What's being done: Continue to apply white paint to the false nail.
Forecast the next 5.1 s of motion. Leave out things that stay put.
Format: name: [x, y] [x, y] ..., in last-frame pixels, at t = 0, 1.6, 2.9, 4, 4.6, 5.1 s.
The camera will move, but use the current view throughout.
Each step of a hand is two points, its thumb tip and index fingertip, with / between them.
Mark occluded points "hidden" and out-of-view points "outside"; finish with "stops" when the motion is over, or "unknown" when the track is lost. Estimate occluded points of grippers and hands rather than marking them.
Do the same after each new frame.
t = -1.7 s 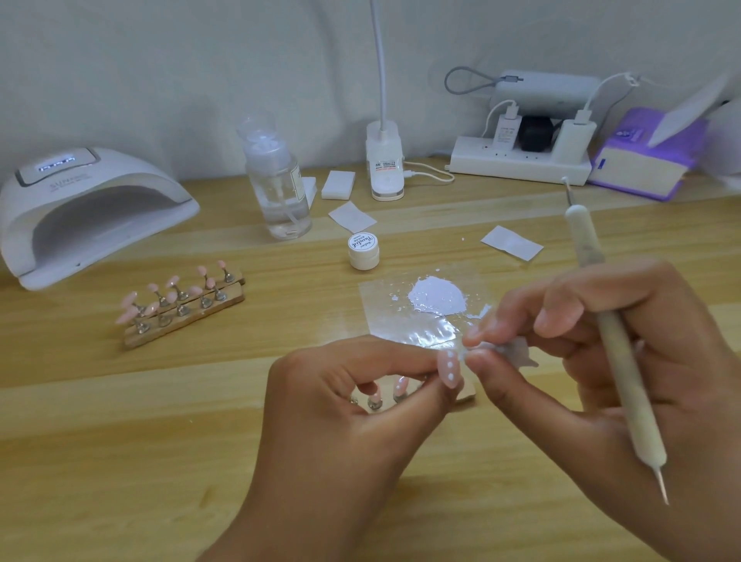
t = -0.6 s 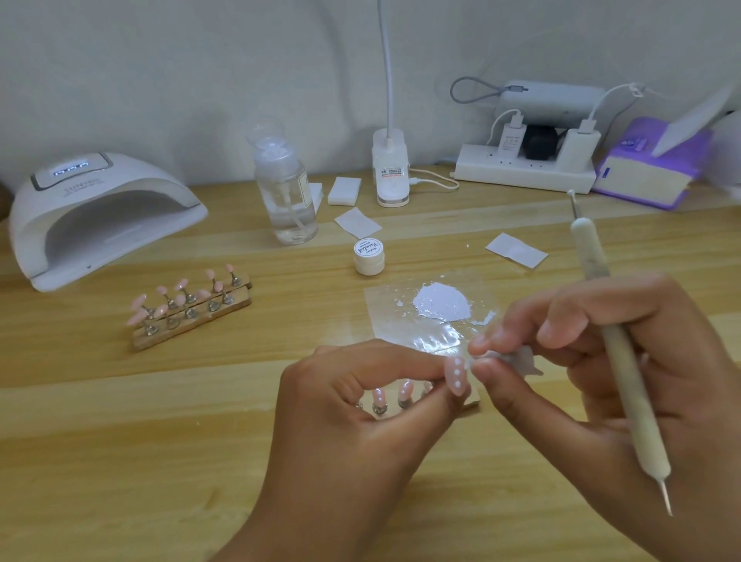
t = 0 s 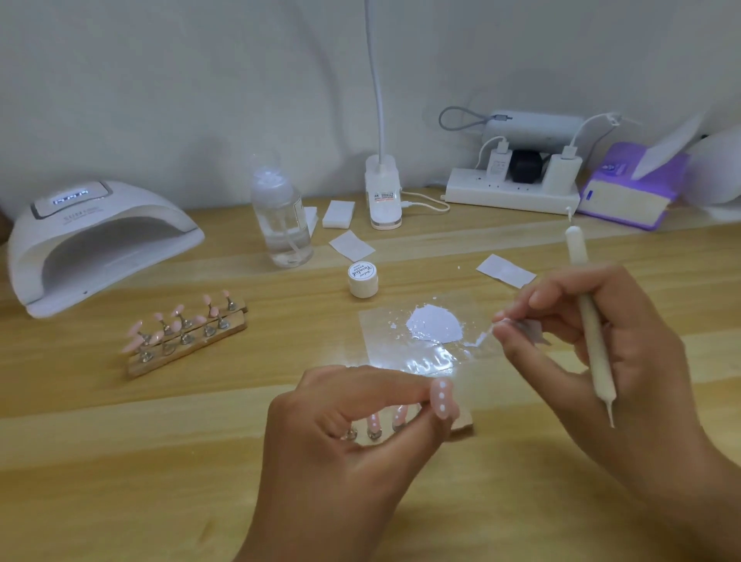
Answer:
white dotting tool: [592, 319] [555, 364] [563, 310] [562, 408] [592, 373] [565, 423]
pink false nail on a metal stand: [441, 397] [450, 380] [417, 368] [433, 383] [428, 377] hidden
crumpled white wipe: [527, 331] hidden hidden [447, 393] [481, 365] [448, 399]
left hand: [471, 414]/[468, 399] [463, 426]/[454, 368] [444, 389]/[444, 382] [459, 396]/[449, 389] [450, 384]/[450, 382] [453, 403]/[448, 418]
right hand: [494, 327]/[543, 308] [447, 392]/[478, 337] [532, 329]/[540, 319] [472, 379]/[516, 401] [505, 356]/[546, 383] [475, 375]/[510, 407]

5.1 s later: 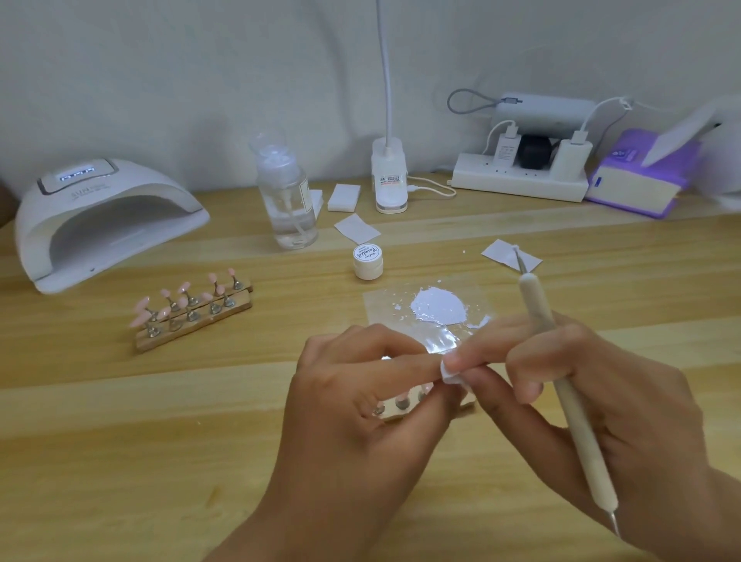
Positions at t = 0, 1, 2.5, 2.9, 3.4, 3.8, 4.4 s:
white dotting tool: [567, 394] [555, 397] [496, 249] [499, 277] [481, 296] stops
crumpled white wipe: [452, 373] [449, 372] hidden hidden [549, 309] stops
left hand: [458, 375]/[451, 391] [464, 377]/[461, 385] [399, 342]/[394, 343] [401, 348]/[399, 340] stops
right hand: [480, 347]/[513, 379] [469, 362]/[505, 392] [475, 223]/[459, 277] [422, 252]/[436, 283] [396, 282]/[410, 319] [394, 287]/[407, 320] [391, 292]/[405, 324]

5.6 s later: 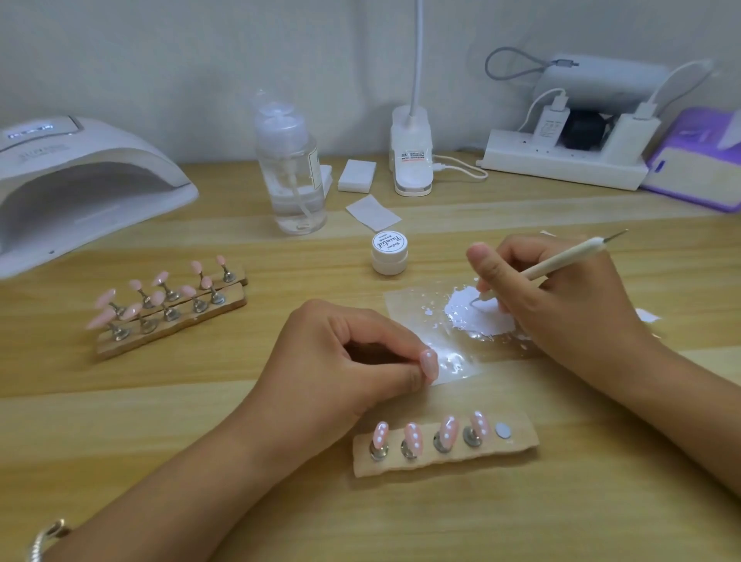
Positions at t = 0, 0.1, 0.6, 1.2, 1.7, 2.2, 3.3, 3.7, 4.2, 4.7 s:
white dotting tool: [550, 265] [548, 265] [619, 251] [568, 318] [564, 320] [563, 320] [567, 261] [557, 259] [601, 275] [569, 309]
right hand: [476, 244]/[495, 298] [475, 247]/[494, 299] [545, 195]/[512, 250] [452, 285]/[459, 340] [446, 285]/[456, 339] [444, 291]/[454, 343] [497, 233]/[499, 286] [498, 233]/[503, 293] [497, 243]/[486, 294] [468, 280]/[464, 338]

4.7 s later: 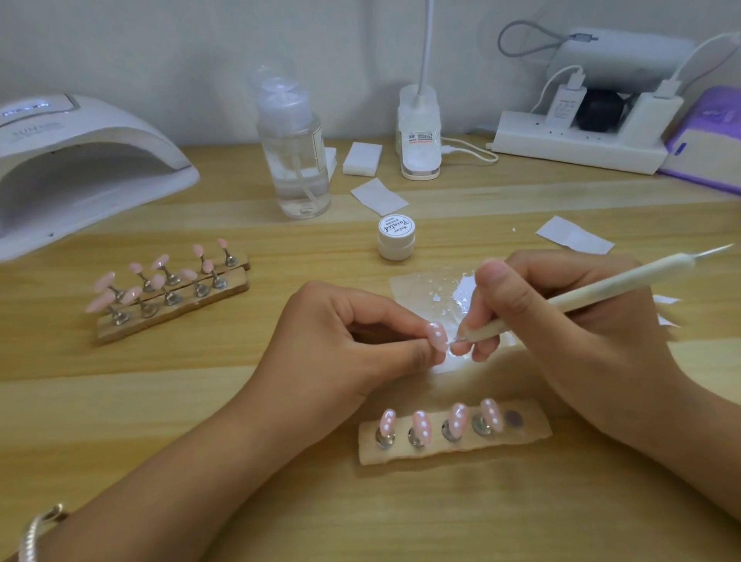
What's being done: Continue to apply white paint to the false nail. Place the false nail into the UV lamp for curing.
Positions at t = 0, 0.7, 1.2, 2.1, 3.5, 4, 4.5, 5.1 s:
white dotting tool: [591, 293] [585, 296] [584, 295] [545, 316] [705, 419] outside outside outside
pink false nail on a metal stand: [437, 336] [437, 337] [437, 337] [427, 311] [539, 416] [709, 329] outside outside
wooden holder with dotted nails: [454, 432] [454, 432] [454, 432] [454, 432] [454, 432] [597, 369] [732, 309] outside
left hand: [445, 358]/[446, 337] [444, 355]/[447, 336] [444, 357]/[447, 337] [456, 315]/[437, 274] [423, 310]/[422, 324] unknown
right hand: [482, 262]/[476, 324] [473, 264]/[469, 322] [474, 267]/[466, 325] [434, 327]/[444, 269] [602, 405]/[585, 340] unknown

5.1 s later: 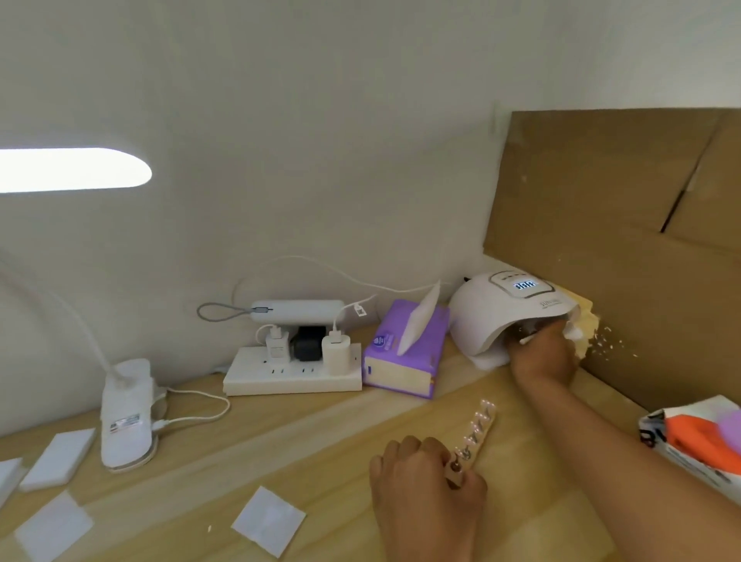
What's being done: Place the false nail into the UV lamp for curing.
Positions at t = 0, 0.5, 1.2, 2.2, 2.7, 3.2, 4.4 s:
white dotting tool: [530, 337] [539, 351] [553, 373] [520, 381] [521, 426] [596, 422] [522, 296]
pink false nail on a metal stand: [485, 408] [484, 408] [485, 407] [480, 403] [495, 428] [560, 402] hidden
wooden holder with dotted nails: [470, 443] [468, 442] [468, 440] [454, 428] [461, 438] [551, 396] hidden
wooden holder with decorated nails: [523, 342] [531, 346] [564, 353] hidden hidden hidden hidden
left hand: [500, 527]/[471, 498] [466, 458]/[446, 448] [465, 457]/[447, 446] [435, 442]/[411, 409] [419, 440]/[400, 399] [420, 453]/[405, 410] [468, 510]/[443, 456]
right hand: [507, 336]/[550, 325] [520, 366]/[564, 357] [551, 376]/[583, 363] [512, 393]/[509, 381] [505, 460]/[506, 423] [554, 427]/[587, 409] [512, 306]/[514, 283]

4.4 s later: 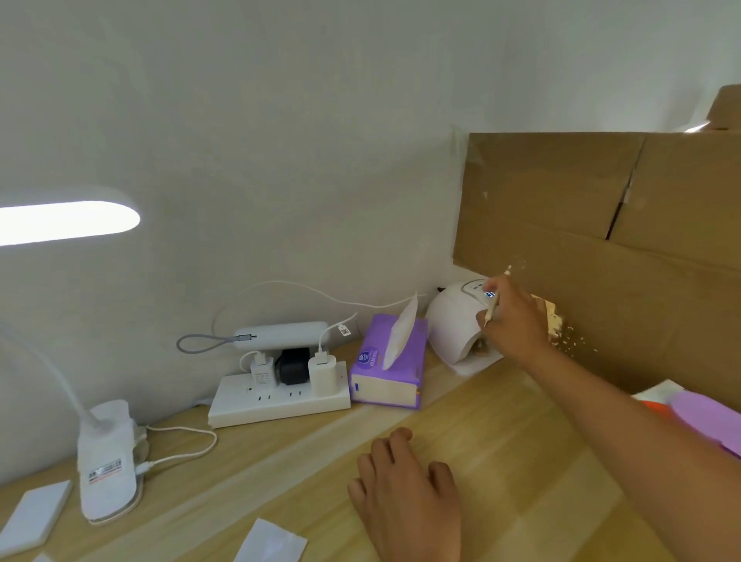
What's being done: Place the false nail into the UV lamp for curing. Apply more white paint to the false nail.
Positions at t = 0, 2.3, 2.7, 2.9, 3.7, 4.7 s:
white dotting tool: [493, 304] outside outside outside outside outside
right hand: [485, 313]/[485, 291] outside outside outside outside outside

